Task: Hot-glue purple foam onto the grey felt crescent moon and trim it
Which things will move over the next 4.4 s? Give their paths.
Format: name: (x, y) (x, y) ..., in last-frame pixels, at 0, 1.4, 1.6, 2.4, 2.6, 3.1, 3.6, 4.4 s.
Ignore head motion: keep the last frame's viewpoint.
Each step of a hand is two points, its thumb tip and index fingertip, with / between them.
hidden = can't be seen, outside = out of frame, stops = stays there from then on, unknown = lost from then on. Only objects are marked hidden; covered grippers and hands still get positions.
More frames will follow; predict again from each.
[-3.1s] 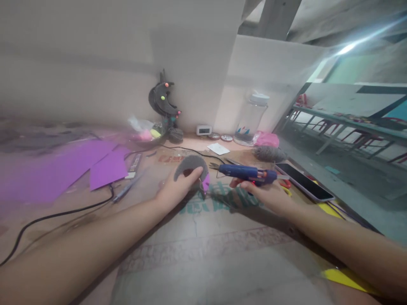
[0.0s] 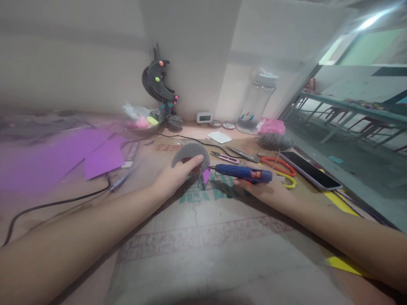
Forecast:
grey crescent moon with purple foam tip: hidden (192, 151) (190, 150) (186, 146) (184, 145) stops
blue hot glue gun: (242, 173) (252, 141) (235, 125) (231, 130) stops
right hand: (233, 181)/(241, 180) (244, 148)/(244, 147) (235, 131)/(235, 131) (210, 177)/(206, 174) (196, 179)/(197, 185) (214, 186)/(219, 193) (233, 179)/(223, 176) (221, 197)/(223, 198)

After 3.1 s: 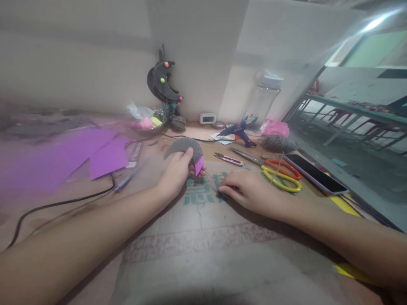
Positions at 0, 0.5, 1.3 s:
right hand: (218, 188)/(223, 195) (238, 182)/(228, 178) (225, 199)/(227, 200)

